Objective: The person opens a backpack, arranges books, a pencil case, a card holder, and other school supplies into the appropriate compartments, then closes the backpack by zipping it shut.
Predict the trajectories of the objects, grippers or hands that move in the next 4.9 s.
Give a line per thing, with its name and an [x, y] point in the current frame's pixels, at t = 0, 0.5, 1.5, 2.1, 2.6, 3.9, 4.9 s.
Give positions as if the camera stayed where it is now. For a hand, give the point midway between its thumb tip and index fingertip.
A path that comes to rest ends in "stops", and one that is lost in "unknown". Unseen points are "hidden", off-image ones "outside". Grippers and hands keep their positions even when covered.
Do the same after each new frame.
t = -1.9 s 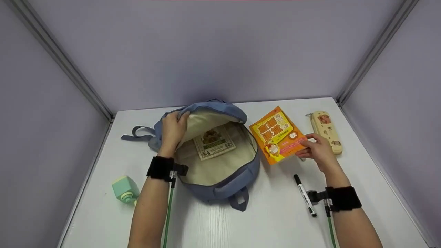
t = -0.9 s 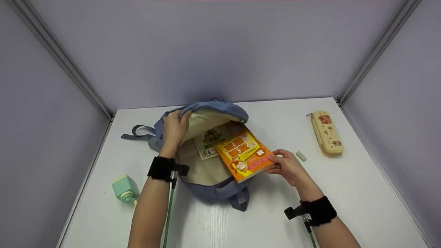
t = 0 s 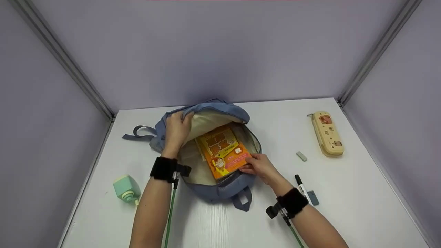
blue backpack: [209, 150] [210, 151] [210, 150] [209, 148] [211, 148] [220, 148] [222, 147]
orange book: [224, 151] [215, 145] [217, 150] [217, 150] hidden hidden hidden
left hand: [188, 117] [188, 118] [191, 125] [203, 143] [215, 169] [222, 172] [226, 173]
right hand: [243, 158] [234, 153] [249, 146] [245, 138] [248, 153] [249, 181] [234, 163]

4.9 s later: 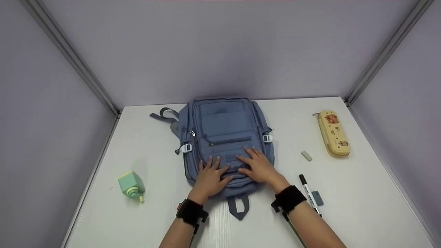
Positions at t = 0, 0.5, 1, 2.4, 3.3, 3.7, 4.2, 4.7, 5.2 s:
right hand: [238, 162] [277, 140] [268, 139] [272, 143] [276, 154] [277, 162] [274, 169] [272, 176] [273, 175]

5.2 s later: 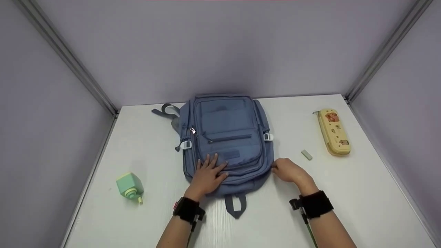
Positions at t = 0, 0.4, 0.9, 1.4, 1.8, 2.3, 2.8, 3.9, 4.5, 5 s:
left hand: [227, 168] [228, 164] [228, 163] [227, 163] [241, 166] [255, 172] [255, 172] [251, 175] [241, 179] [224, 182]
right hand: [273, 173] [272, 169] [265, 175] [264, 178] [262, 183] [256, 184] [261, 188] [266, 167] stops

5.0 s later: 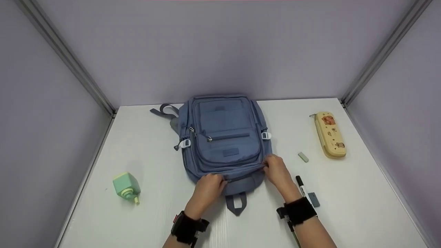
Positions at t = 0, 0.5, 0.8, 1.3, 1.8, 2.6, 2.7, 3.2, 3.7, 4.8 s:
left hand: [223, 184] [222, 184] [223, 184] [220, 181] [213, 182] [194, 182] [190, 181] [183, 175] [180, 167] [175, 147]
right hand: [264, 167] [243, 172] [240, 173] [240, 173] [241, 172] [243, 172] [244, 172] [244, 173] stops

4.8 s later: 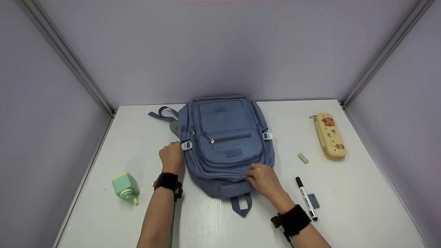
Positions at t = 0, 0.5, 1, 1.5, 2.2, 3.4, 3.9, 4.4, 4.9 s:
left hand: [176, 148] [195, 144] [223, 166] [221, 173] [184, 142] [187, 137] [189, 140] [190, 148] [193, 160]
right hand: [245, 177] [242, 171] [245, 159] [243, 168] stops

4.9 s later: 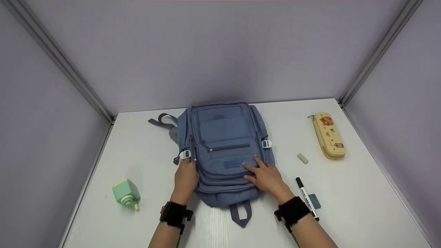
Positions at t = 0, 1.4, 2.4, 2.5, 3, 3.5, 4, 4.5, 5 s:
left hand: [193, 165] [194, 183] [193, 173] [192, 171] [189, 164] [196, 177] [211, 187] [217, 186] [218, 183]

